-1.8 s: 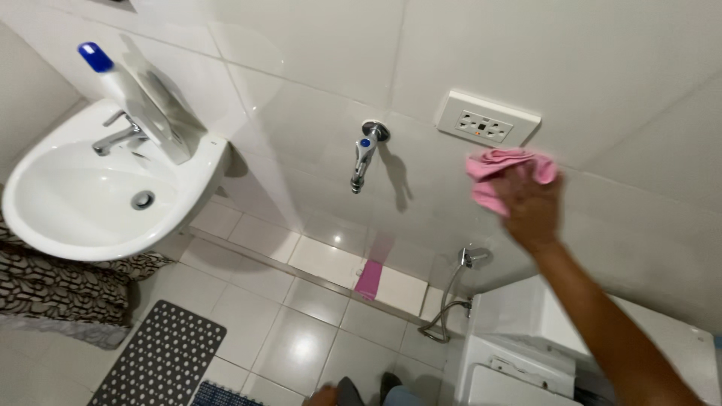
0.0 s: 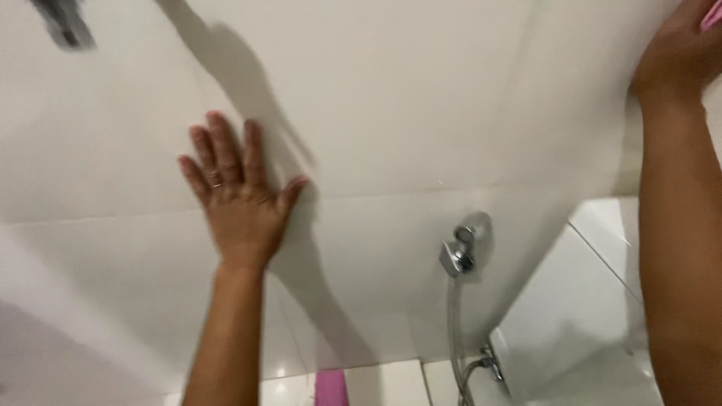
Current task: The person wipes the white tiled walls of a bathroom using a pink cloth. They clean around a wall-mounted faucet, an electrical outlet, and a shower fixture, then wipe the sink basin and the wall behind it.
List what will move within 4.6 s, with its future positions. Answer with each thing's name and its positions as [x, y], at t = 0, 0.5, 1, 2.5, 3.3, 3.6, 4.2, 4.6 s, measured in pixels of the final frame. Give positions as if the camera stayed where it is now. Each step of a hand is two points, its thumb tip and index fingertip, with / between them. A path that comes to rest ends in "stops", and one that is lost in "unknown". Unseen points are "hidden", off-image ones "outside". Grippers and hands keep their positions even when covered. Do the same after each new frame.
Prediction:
pink cleaning cloth: hidden hidden [372, 278] [488, 294] [495, 274] [529, 189] [460, 315] [331, 247]
left hand: [306, 181]/[250, 129] [299, 223]/[250, 165] [301, 224]/[252, 169] [304, 222]/[251, 171] [299, 235]/[253, 190] [301, 252]/[258, 202] unknown

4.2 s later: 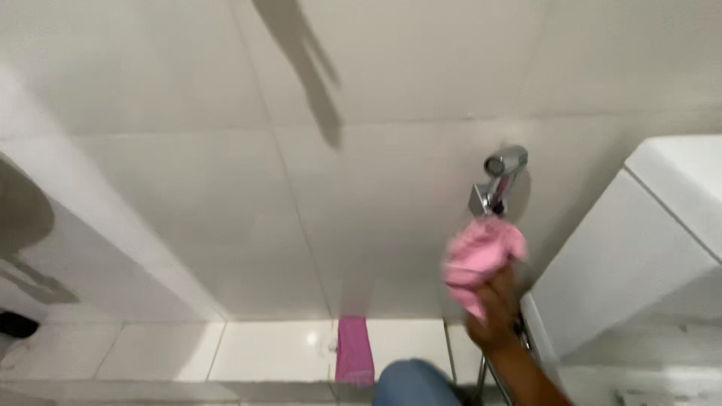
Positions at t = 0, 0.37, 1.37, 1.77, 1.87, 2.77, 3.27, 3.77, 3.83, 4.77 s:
pink cleaning cloth: [482, 258] [351, 185] [513, 303] [555, 275] [560, 248] [462, 300] [458, 281] [454, 286] [457, 282] [427, 284]
chrome bidet sprayer with hose: [504, 168] [504, 168] [496, 168] [506, 162] [498, 182] [436, 224] [397, 243] [393, 260] [395, 267] [394, 294]
right hand: [469, 295]/[456, 294] [355, 219]/[344, 201] [525, 331]/[526, 298] [572, 304]/[575, 282] [569, 284]/[572, 268] [466, 289]/[444, 283] [448, 282]/[436, 263] [438, 290]/[438, 283] [447, 291]/[448, 286] [433, 279]/[422, 278]

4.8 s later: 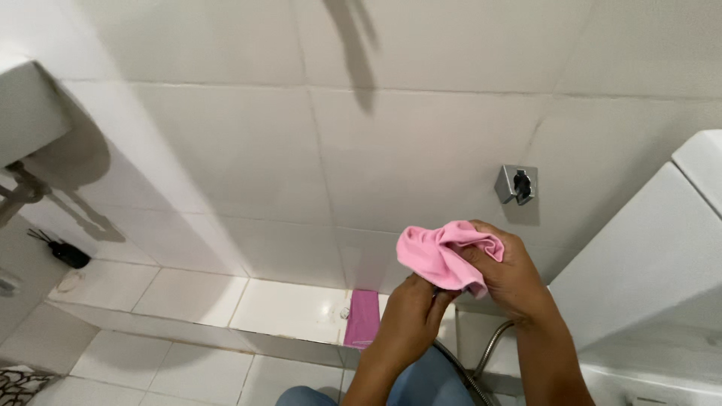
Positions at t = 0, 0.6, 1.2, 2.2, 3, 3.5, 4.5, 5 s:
pink cleaning cloth: [444, 254] [642, 163] [508, 197] [517, 180] [563, 156] [539, 219] [494, 238] [472, 241]
chrome bidet sprayer with hose: [412, 260] [410, 275] [414, 288] [411, 288] [417, 295] [431, 285] [448, 257] [433, 268]
left hand: [454, 295]/[454, 293] [429, 296]/[426, 261] [433, 307]/[435, 274] [430, 308]/[430, 275] [436, 312]/[436, 280] [452, 305]/[453, 272] [469, 275]/[468, 245] [455, 283]/[455, 256]
right hand: [451, 249]/[440, 248] [610, 178]/[639, 179] [502, 221]/[497, 208] [514, 211]/[483, 188] [541, 178]/[571, 152] [554, 255]/[553, 222] [468, 256]/[475, 243] [466, 260]/[459, 240]

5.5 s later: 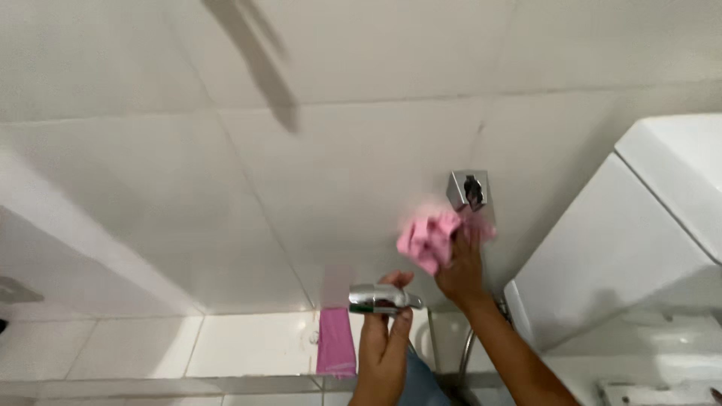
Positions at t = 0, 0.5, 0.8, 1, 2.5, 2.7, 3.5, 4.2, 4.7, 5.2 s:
pink cleaning cloth: [438, 237] [495, 122] [449, 129] [595, 74] [418, 365] [443, 371] outside [418, 368] [451, 306] [475, 278]
chrome bidet sprayer with hose: [380, 300] [399, 300] [400, 302] [392, 299] [181, 289] hidden hidden [362, 295] [480, 191] [469, 171]
left hand: [406, 319]/[399, 282] [423, 321]/[419, 284] [424, 324]/[420, 287] [417, 321]/[409, 281] [156, 311]/[178, 271] unknown
right hand: [437, 258]/[438, 231] [475, 177]/[453, 171] [444, 180]/[447, 173] [547, 127]/[568, 92] [398, 394]/[404, 369] [436, 387]/[438, 369] outside [418, 385]/[416, 365] [452, 300]/[449, 300] [471, 279]/[484, 261]

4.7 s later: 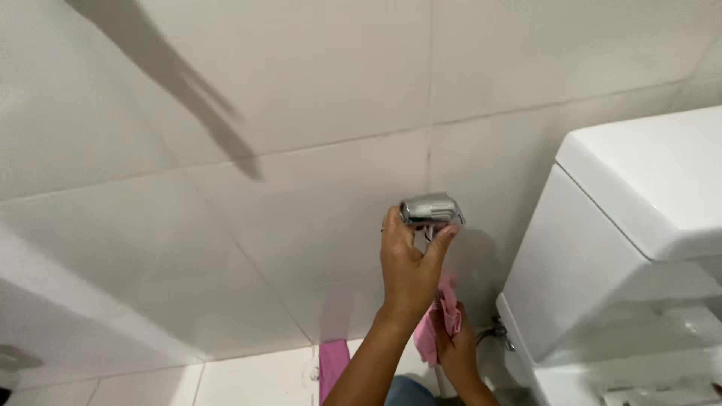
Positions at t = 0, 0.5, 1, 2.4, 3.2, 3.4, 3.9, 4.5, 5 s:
pink cleaning cloth: [438, 323] [456, 293] [433, 276] [487, 220] [347, 200] [372, 263] [294, 222] [343, 269] [318, 275]
chrome bidet sprayer with hose: [431, 212] [420, 195] [431, 188] [439, 185] [439, 185] [439, 185] [439, 185] [439, 185] hidden
left hand: [453, 231]/[446, 229] [452, 206]/[428, 202] [469, 188]/[430, 186] [339, 377]/[335, 393] unknown
right hand: [437, 317]/[436, 318] [452, 294]/[465, 275] [432, 272]/[439, 250] [475, 245]/[481, 215] [345, 247]/[333, 213] [363, 287]/[368, 273] [293, 256]/[262, 245] [341, 290]/[338, 289] [318, 295]/[321, 293]

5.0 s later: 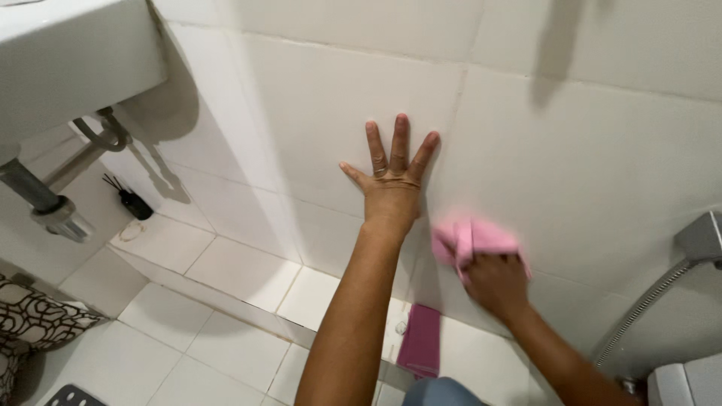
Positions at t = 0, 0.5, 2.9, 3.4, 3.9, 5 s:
pink cleaning cloth: [476, 245] [481, 184] [357, 187] [250, 167] [370, 146] [567, 299]
left hand: [397, 201]/[436, 141] [400, 193]/[430, 143] [330, 226]/[323, 208] [270, 215]/[262, 201] [340, 230]/[302, 209] [408, 253]/[387, 221]
right hand: [467, 265]/[471, 264] [462, 219]/[489, 187] [339, 179]/[348, 204] [259, 190]/[240, 171] [388, 188]/[364, 151] [546, 294]/[564, 297]

